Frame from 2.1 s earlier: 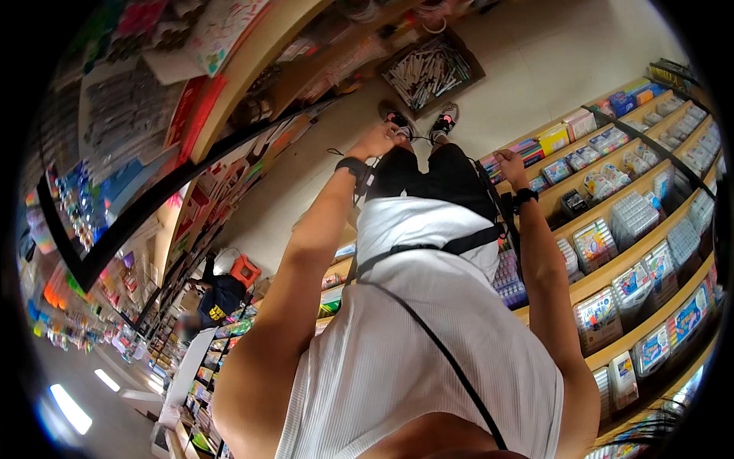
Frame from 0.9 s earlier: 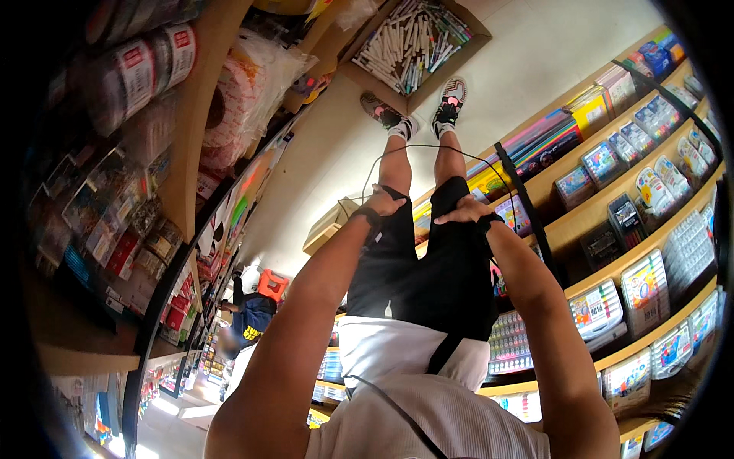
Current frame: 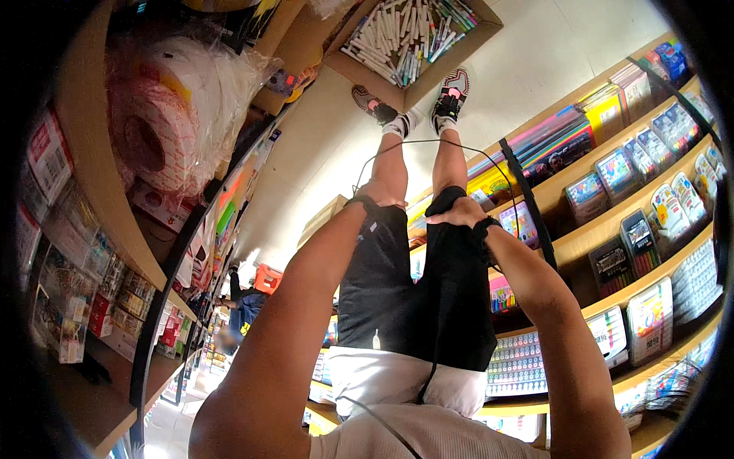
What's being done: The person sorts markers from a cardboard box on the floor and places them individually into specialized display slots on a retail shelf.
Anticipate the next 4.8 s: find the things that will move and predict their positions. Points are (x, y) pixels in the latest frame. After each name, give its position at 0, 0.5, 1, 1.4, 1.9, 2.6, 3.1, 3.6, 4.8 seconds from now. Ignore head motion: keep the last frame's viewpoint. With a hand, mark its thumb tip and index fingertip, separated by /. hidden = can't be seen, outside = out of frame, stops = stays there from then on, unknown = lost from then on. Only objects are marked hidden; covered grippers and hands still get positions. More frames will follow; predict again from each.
bunch of white markers: hidden hidden hidden hidden hidden hidden hidden (389, 80) (496, 176)
left hand: (405, 206)/(380, 185) (398, 200)/(393, 184) (400, 196)/(364, 174) (401, 190)/(372, 175) (404, 189)/(371, 171) (389, 79)/(383, 72) (373, 76)/(376, 55) (376, 73)/(374, 69) (476, 184)/(475, 169)
right hand: (429, 221)/(457, 208) (435, 199)/(441, 198) (440, 194)/(443, 190) (442, 190)/(452, 184) (441, 192)/(449, 187) (420, 94)/(432, 101) (396, 75)/(403, 82) (398, 69)/(400, 79) (506, 123)/(502, 132)

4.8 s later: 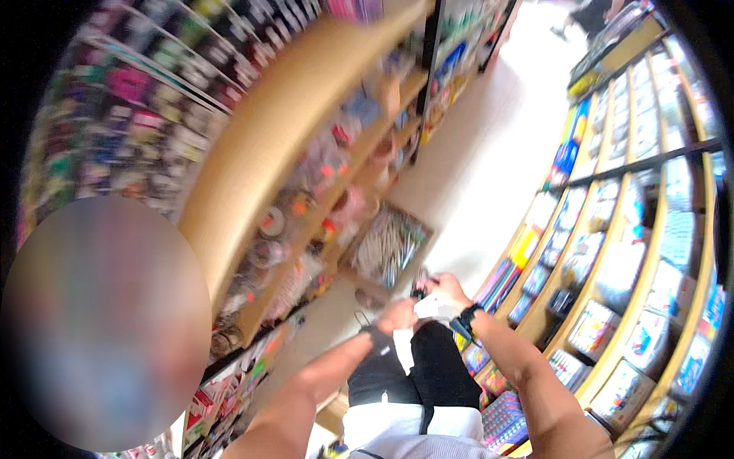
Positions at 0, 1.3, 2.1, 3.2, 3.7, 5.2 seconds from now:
bunch of white markers: (427, 306) (331, 351) (332, 343) (337, 363) (337, 367) (335, 360)
left hand: (415, 310)/(416, 306) (329, 359)/(352, 331) (340, 353)/(346, 322) (347, 373)/(363, 344) (347, 381)/(365, 350) (341, 366)/(357, 339)
right hand: (423, 279)/(428, 286) (322, 334)/(322, 326) (322, 326)/(323, 322) (332, 350)/(316, 324) (331, 355)/(316, 328) (319, 339)/(313, 319)

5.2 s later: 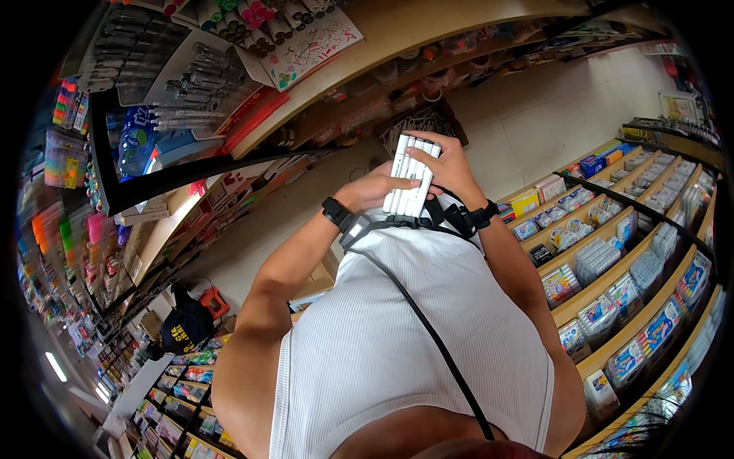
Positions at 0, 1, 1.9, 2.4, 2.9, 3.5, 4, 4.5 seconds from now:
bunch of white markers: (411, 177) (406, 174) (406, 178) (406, 177) (407, 178) (407, 174) (407, 172) (400, 155)
left hand: (421, 180)/(433, 169) (413, 174)/(426, 165) (414, 178)/(430, 176) (410, 171)/(431, 175) (415, 176)/(431, 175) (416, 175)/(431, 169) (417, 179)/(433, 168) (408, 162)/(427, 149)
right hand: (409, 152)/(406, 136) (402, 149)/(396, 132) (403, 151)/(396, 134) (402, 153)/(395, 134) (402, 153)/(395, 134) (402, 152)/(396, 131) (406, 144)/(404, 115) (441, 115)/(433, 101)

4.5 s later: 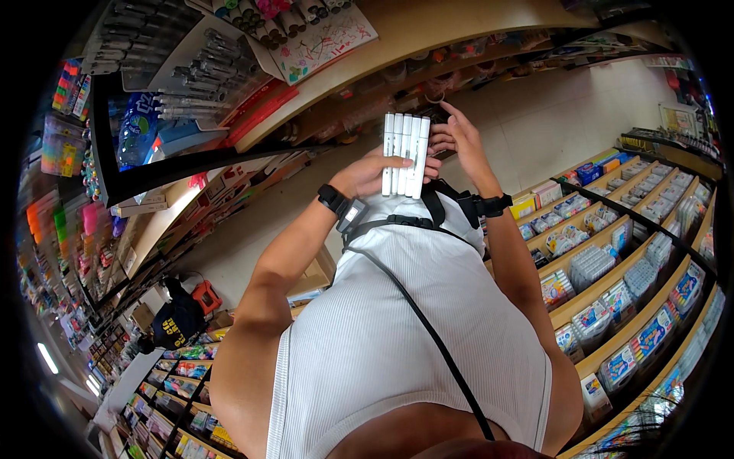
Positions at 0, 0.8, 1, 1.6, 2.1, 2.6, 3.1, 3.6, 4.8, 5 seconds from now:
single white marker: hidden hidden hidden hidden hidden hidden (434, 135) (449, 118) (420, 152) (421, 162)
left hand: (413, 162)/(432, 150) (430, 156)/(421, 147) (434, 155)/(430, 144) (429, 155)/(433, 151) (426, 159)/(436, 148) (428, 162)/(433, 149) (429, 173)/(435, 161) (425, 160)/(434, 147) (416, 158)/(422, 143) (417, 168)/(423, 151)
right hand: (447, 117)/(439, 104) (452, 122)/(442, 113) (431, 133)/(428, 121) (417, 140)/(417, 132) (426, 141)/(420, 139) (424, 143)/(419, 140) (441, 117)/(436, 116) (455, 131)/(461, 117) (437, 143)/(435, 138) (426, 139)/(424, 133)

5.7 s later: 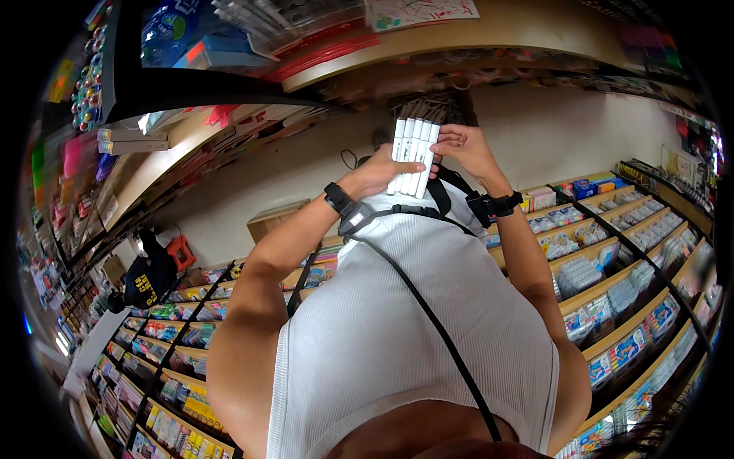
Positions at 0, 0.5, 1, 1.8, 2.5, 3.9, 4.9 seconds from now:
bunch of white markers: (413, 157) (398, 158) (425, 155) (509, 171) (512, 178) (514, 186) (497, 183)
left hand: (426, 166)/(433, 153) (410, 168)/(416, 153) (437, 165)/(443, 151) (522, 181)/(517, 167) (525, 185)/(519, 174) (515, 185)/(516, 181) (497, 182)/(501, 177)
right hand: (434, 144)/(431, 133) (417, 146)/(417, 138) (428, 151)/(425, 146) (511, 159)/(504, 161) (513, 168)/(507, 170) (516, 177)/(506, 176) (498, 177)/(490, 174)

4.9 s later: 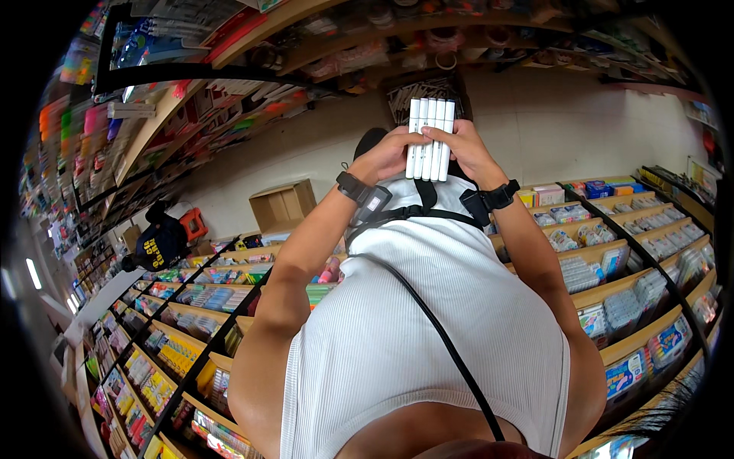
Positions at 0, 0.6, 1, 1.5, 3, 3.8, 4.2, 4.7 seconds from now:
bunch of white markers: (430, 139) (358, 121) (330, 123) (330, 125) (354, 125) (425, 115) (414, 151) (394, 142)
left hand: (427, 136)/(439, 135) (354, 117)/(371, 114) (326, 121)/(343, 119) (322, 124)/(346, 120) (341, 149)/(354, 134) (441, 141)/(438, 127) (440, 159)/(435, 151) (419, 146)/(413, 145)
right hand: (425, 130)/(424, 131) (350, 114)/(354, 115) (327, 118)/(331, 119) (341, 113)/(339, 116) (379, 87)/(353, 93) (401, 103)/(412, 98) (397, 122)/(397, 112) (375, 119)/(371, 107)

